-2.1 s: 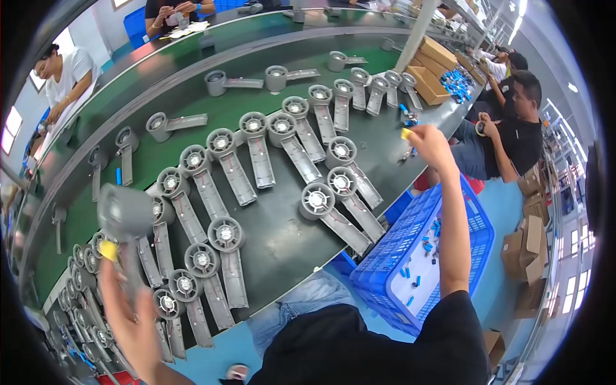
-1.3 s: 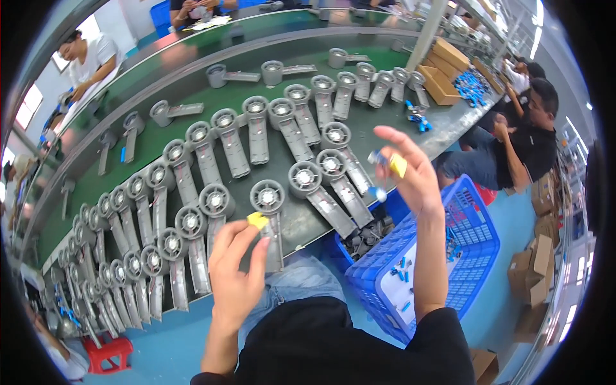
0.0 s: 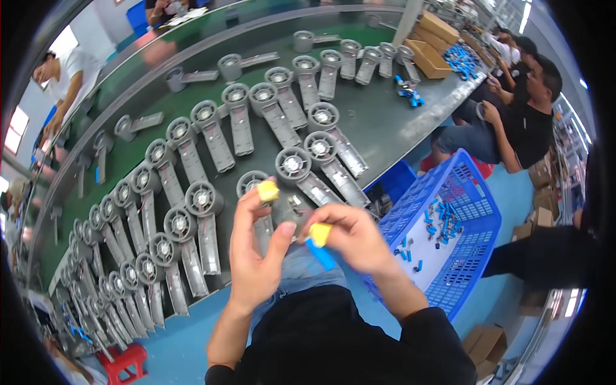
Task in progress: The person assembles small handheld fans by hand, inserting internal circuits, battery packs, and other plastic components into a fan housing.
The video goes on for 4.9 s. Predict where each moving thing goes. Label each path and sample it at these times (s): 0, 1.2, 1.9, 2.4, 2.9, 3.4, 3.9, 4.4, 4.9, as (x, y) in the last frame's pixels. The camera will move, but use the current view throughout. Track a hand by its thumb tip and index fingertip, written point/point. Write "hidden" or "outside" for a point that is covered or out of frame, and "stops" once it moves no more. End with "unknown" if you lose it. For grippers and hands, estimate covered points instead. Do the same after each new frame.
blue battery with circuit board: (314, 243) (412, 94) hidden hidden hidden hidden hidden hidden hidden
blue battery with circuit board: hidden hidden (371, 131) (229, 238) (259, 235) (252, 229) (245, 224) (256, 229) (257, 229)
left hand: (287, 225)/(276, 201) (259, 240)/(257, 233) (253, 236)/(249, 226) (231, 239)/(220, 212) (265, 234)/(261, 228) (255, 227)/(252, 219) (248, 229)/(247, 220) (253, 235)/(248, 225) (253, 234)/(250, 224)
right hand: (321, 226)/(311, 218) (413, 97)/(415, 87) (383, 120)/(372, 120) (296, 224)/(283, 212) (283, 229)/(272, 219) (272, 227)/(264, 217) (269, 220)/(264, 211) (267, 225)/(264, 214) (269, 227)/(267, 214)

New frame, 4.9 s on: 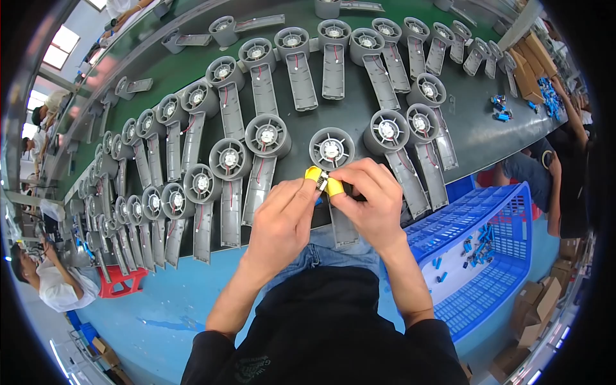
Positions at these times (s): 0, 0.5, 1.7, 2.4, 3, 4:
gray fan housing: (335, 171) (335, 171) (172, 81) (113, 89) stops
gray fan housing: (132, 87) (132, 87) (132, 87) (132, 87) (132, 87) (102, 124)
gray fan housing: (183, 40) (183, 40) (183, 40) (183, 40) (174, 63) (190, 52)
gray fan housing: (240, 27) (240, 27) (240, 27) (240, 27) (240, 27) (141, 51)
blue battery with circuit board: (321, 189) (318, 193) (170, 120) (112, 106) stops
left hand: (315, 194)/(316, 181) (310, 198)/(317, 185) (171, 83)/(187, 80) (98, 128)/(96, 129) (87, 154)/(80, 152) (116, 127)/(116, 126)
right hand: (335, 190)/(338, 176) (333, 192)/(335, 181) (233, 93)/(235, 76) (161, 51)/(166, 49) (162, 66)/(170, 63) (195, 72)/(203, 52)

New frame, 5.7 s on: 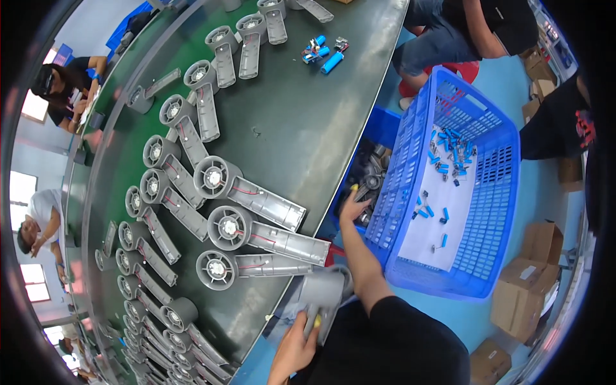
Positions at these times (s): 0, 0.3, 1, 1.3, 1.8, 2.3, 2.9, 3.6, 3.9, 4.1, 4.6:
gray fan housing: (106, 248) (106, 248) (106, 248) (106, 248) (106, 248) (101, 260) (94, 250) (163, 379) (232, 351) (227, 320) (227, 312)
gray fan housing: (321, 298) (341, 216) hidden hidden hidden hidden hidden hidden hidden hidden hidden
left hand: (316, 331)/(308, 316) (336, 249)/(329, 229) (365, 234)/(361, 227) (308, 365)/(305, 343) (118, 361)/(121, 358) (135, 373)/(135, 376) (99, 350)/(105, 351) (182, 378)/(139, 371) (241, 335)/(203, 320) (229, 304)/(197, 284) (227, 291)/(191, 282)
right hand: (352, 188)/(370, 198) (327, 256)/(331, 246) (373, 324)/(367, 311) (243, 326)/(241, 320) (111, 239)/(106, 227) (117, 239)/(111, 230) (109, 242)/(106, 233) (221, 371)/(198, 344) (330, 44)/(322, 33) (320, 54)/(312, 44) (311, 41)/(316, 46)

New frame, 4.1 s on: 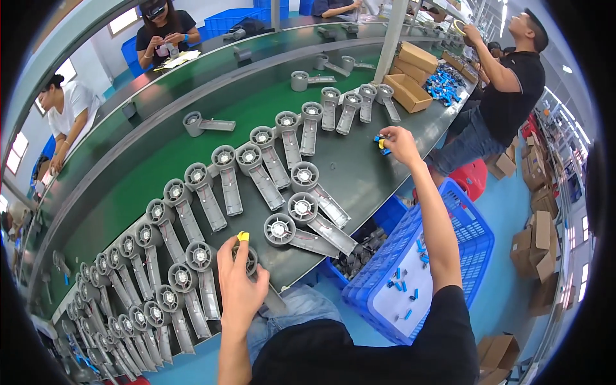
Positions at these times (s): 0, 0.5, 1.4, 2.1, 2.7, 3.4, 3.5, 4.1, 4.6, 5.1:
blue battery with circuit board: hidden (390, 148) (393, 147) (392, 144) (230, 291) (249, 310) (243, 309) (251, 290) (254, 292) (260, 294)
left hand: (256, 268)/(243, 239) (259, 259)/(237, 236) (262, 260)/(241, 238) (259, 260)/(235, 239) (229, 294)/(223, 273) (290, 330)/(246, 272) (287, 321)/(246, 278) (259, 285)/(254, 280) (250, 294)/(243, 282) (261, 297)/(251, 277)
right hand: (383, 142)/(381, 133) (387, 133)/(386, 136) (399, 133)/(400, 128) (382, 149)/(392, 131) (298, 272)/(294, 255) (281, 322)/(286, 321) (289, 300)/(289, 295) (270, 278)/(261, 271) stops

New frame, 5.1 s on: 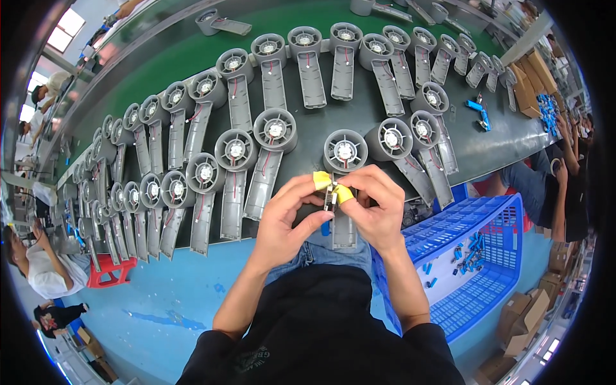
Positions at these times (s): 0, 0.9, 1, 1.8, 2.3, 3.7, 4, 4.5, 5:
gray fan housing: (345, 173) (345, 173) (345, 173) (345, 173) (345, 173) (345, 173) (347, 174) (223, 15) (173, 34)
gray fan housing: (219, 23) (219, 23) (219, 23) (219, 23) (219, 23) (219, 23) (219, 23) (219, 23) (147, 68)
blue battery with circuit board: (328, 208) (326, 209) (326, 210) (325, 209) (325, 204) (331, 203) (335, 183) (190, 41) (153, 59)
left hand: (327, 213)/(328, 182) (322, 204)/(322, 187) (322, 204)/(322, 188) (318, 206)/(325, 187) (316, 208)/(326, 190) (320, 209)/(329, 192) (323, 193)/(328, 178) (202, 12)/(211, 16) (151, 60)/(135, 60)
right hand: (344, 196)/(342, 182) (342, 196)/(343, 183) (341, 197)/(343, 183) (336, 199)/(345, 185) (336, 200)/(345, 188) (342, 198)/(348, 186) (349, 217)/(359, 187) (247, 19)/(251, 16) (240, 19)/(244, 13)

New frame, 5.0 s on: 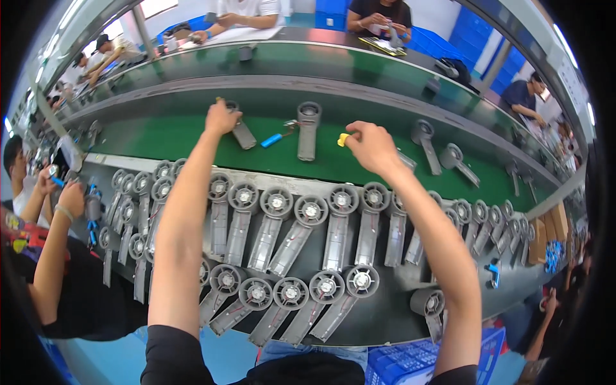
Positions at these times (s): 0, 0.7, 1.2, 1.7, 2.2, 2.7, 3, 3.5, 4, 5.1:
gray fan housing: (238, 125) (359, 334) (381, 318) stops
blue battery with circuit board: (495, 279) (495, 279) (512, 270) (435, 346) (390, 344) (351, 337) (354, 327) (361, 324) (360, 333) (357, 336)
left hand: (240, 113)/(223, 101) (363, 341)/(379, 307) (390, 316)/(397, 292) (416, 333)/(444, 323) (354, 341)/(370, 332) (371, 336)/(373, 327) (361, 338)/(361, 326) (362, 333)/(366, 322) (361, 333)/(368, 323) (351, 334)/(371, 325)
right hand: (351, 139)/(353, 131) (504, 263)/(504, 259) (520, 265)/(516, 261) (457, 331)/(446, 327) (399, 338)/(399, 330) (374, 331)/(378, 326) (370, 330)/(380, 324) (370, 331)/(380, 325) (376, 329)/(383, 324) (367, 330)/(381, 323)

